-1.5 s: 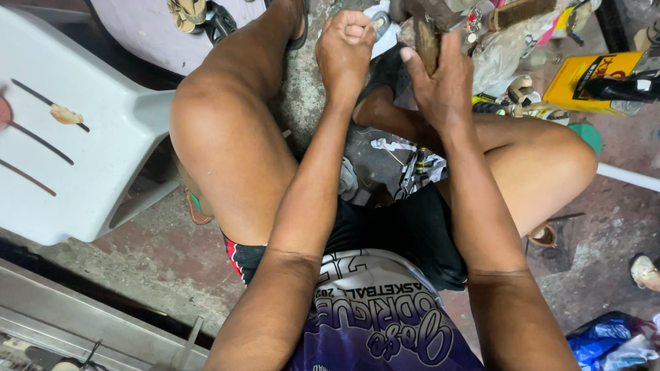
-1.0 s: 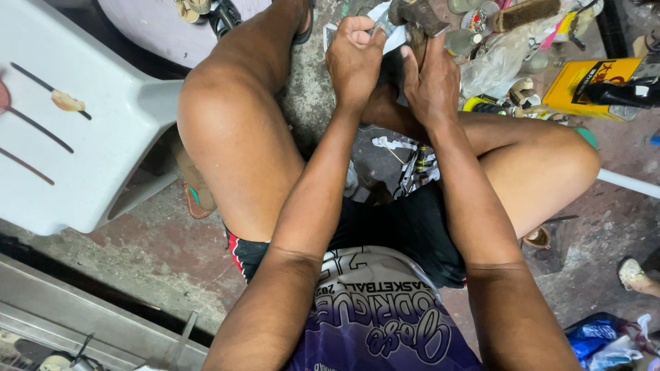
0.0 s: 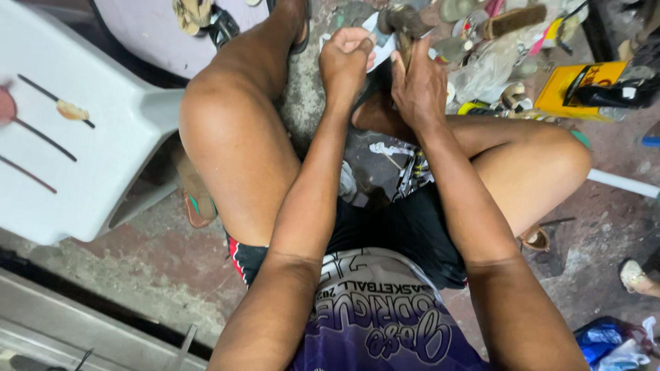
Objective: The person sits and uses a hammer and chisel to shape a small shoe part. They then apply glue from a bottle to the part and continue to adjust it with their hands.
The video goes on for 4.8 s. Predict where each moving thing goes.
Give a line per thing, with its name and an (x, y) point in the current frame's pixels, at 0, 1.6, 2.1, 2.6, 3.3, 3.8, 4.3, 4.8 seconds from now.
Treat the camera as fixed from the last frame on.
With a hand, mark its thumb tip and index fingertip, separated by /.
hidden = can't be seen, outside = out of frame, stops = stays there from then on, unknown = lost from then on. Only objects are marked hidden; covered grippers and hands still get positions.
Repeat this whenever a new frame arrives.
wooden-handled hammer: (405, 34) (470, 24) (542, 179) hidden hidden hidden hidden hidden
dark gray strap piece with brass snap: (378, 36) (382, 32) (375, 36) (407, 113) (449, 176) (434, 159) (442, 161) (448, 162)
left hand: (372, 35)/(369, 31) (371, 42)/(368, 39) (363, 46)/(367, 28) (389, 111)/(401, 100) (435, 191)/(448, 164) (423, 177)/(437, 142) (418, 173)/(437, 143) (438, 173)/(438, 158)
right hand: (399, 50)/(416, 40) (455, 39)/(472, 14) (530, 176)/(547, 169) (479, 174)/(487, 167) (448, 181)/(472, 182) (433, 164)/(449, 162) (434, 160)/(454, 158) (448, 168)/(465, 155)

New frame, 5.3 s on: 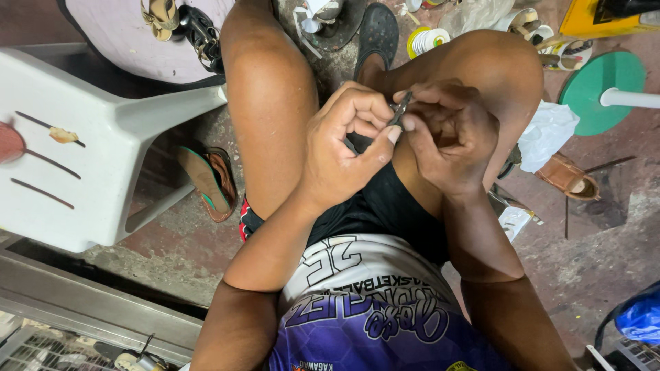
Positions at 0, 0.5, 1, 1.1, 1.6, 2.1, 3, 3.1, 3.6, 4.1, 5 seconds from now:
dark gray strap piece with brass snap: (398, 109) (398, 122) (385, 126) (384, 126) (387, 121) (391, 118) (305, 55) (307, 51) (310, 59) (343, 56) (372, 65)
left hand: (394, 130)/(386, 113) (393, 133)/(384, 111) (379, 132)/(374, 111) (377, 131)/(374, 112) (375, 132)/(377, 102) (385, 125)/(390, 100) (307, 57)/(292, 35) (308, 59)/(292, 38) (313, 61)/(300, 45) (348, 76)/(340, 35) (375, 86)/(370, 46)
right hand: (406, 115)/(423, 92) (409, 118)/(414, 106) (391, 123)/(405, 119) (390, 124)/(406, 123) (394, 119)/(404, 108) (405, 119)/(426, 99) (474, 154)/(480, 152) (460, 154)/(465, 152) (441, 134)/(444, 132) (435, 89)/(438, 83) (460, 90)/(463, 89)

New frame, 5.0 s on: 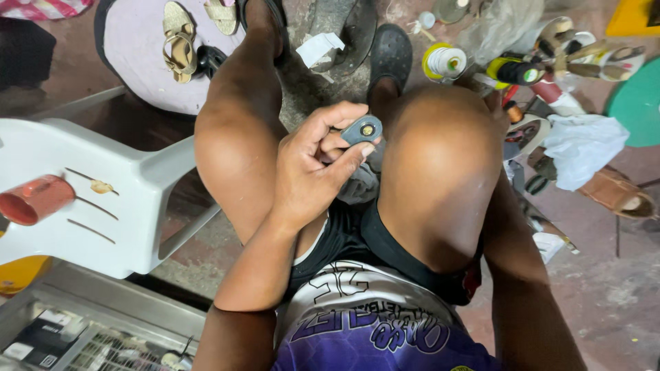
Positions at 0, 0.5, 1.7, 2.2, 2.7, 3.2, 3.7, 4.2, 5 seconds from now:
dark gray strap piece with brass snap: (362, 130) (370, 162) (369, 187) (375, 197) (378, 206) (380, 208) (371, 189) (372, 187) (385, 210)
thin awl with wooden handle: hidden (545, 250) (387, 207) (396, 202) (404, 205) (402, 208) (427, 208) (391, 196) (405, 213)
left hand: (366, 150)/(359, 111) (374, 179)/(368, 143) (373, 197)/(363, 165) (377, 203)/(370, 173) (376, 212)/(377, 184) (374, 215)/(382, 188) (374, 202)/(372, 172) (377, 195)/(367, 168) (378, 215)/(384, 190)
right hand: (484, 109)/(487, 107) (531, 221)/(536, 216) (411, 223)/(394, 210) (417, 219)/(412, 207) (395, 213)/(426, 209) (413, 216)/(452, 224) (432, 220)/(448, 228) (403, 203)/(416, 211) (395, 215)/(436, 224)

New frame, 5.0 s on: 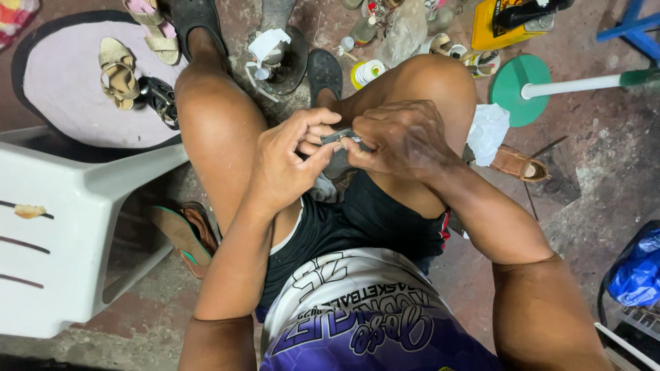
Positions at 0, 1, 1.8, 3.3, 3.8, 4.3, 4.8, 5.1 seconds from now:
dark gray strap piece with brass snap: (338, 136) (347, 120) (353, 127) (355, 132) (354, 133) (365, 136) (391, 119) (386, 122)
thin awl with wooden handle: (356, 139) (364, 124) hidden hidden (394, 146) (401, 145) hidden hidden
left hand: (334, 145)/(334, 115) (349, 134)/(344, 102) (353, 136)/(352, 107) (355, 141)/(358, 109) (352, 144)/(355, 117) (356, 146)/(356, 125) (379, 134)/(392, 115) (382, 135)/(388, 118)
right hand: (348, 144)/(382, 142) (374, 132)/(384, 136) (364, 133)/(387, 141) (367, 138)/(388, 137) (401, 149)/(421, 160) (375, 148)/(368, 123) (384, 129)/(385, 116) (383, 129)/(379, 116)

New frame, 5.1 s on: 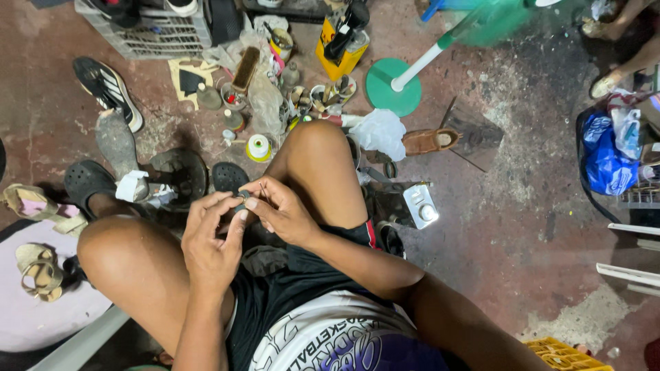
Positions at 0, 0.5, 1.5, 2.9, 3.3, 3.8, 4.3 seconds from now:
dark gray strap piece with brass snap: (243, 198) (238, 215) (243, 211) (231, 209) (231, 207) (244, 209) (237, 213)
thin awl with wooden handle: hidden hidden (267, 189) (246, 208) hidden hidden hidden
left hand: (241, 213)/(235, 199) (238, 219)/(224, 207) (229, 220)/(238, 211) (229, 218)/(223, 211) (231, 218)/(225, 207) (238, 224)/(229, 213) (233, 221)/(229, 211)
right hand: (249, 202)/(243, 193) (250, 209)/(241, 209) (253, 200)/(251, 200) (256, 206)/(254, 206) (246, 208)/(251, 206) (253, 210)/(266, 222) (270, 195)/(279, 207)

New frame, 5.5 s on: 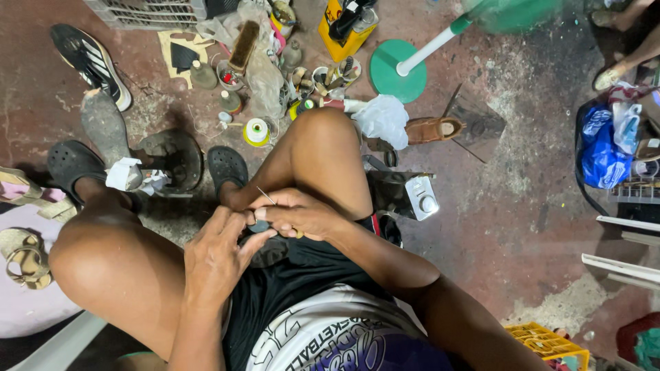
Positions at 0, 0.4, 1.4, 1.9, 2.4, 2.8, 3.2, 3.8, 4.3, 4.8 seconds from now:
dark gray strap piece with brass snap: (259, 224) (251, 208) (245, 207) (234, 205) (231, 209) (233, 211) (223, 221) (260, 197) (247, 215) (234, 221)
thin awl with wooden handle: (270, 199) (284, 195) (278, 186) (273, 201) (273, 208) (268, 218) (265, 230) (298, 183) (287, 206) (276, 216)
left hand: (270, 233)/(248, 222) (251, 221)/(241, 205) (235, 221)/(236, 212) (231, 212)/(229, 205) (225, 218)/(222, 204) (224, 219)/(222, 210) (220, 223)/(219, 216) (217, 220)/(221, 226) (243, 224)/(239, 213) (232, 223)/(229, 221)
right hand: (261, 214)/(248, 217) (257, 212)/(254, 203) (254, 204)/(258, 199) (247, 209)/(246, 204) (241, 223)/(239, 209) (240, 223)/(235, 210) (235, 235)/(229, 221) (270, 193)/(269, 194) (258, 212)/(258, 212) (247, 217)/(248, 215)

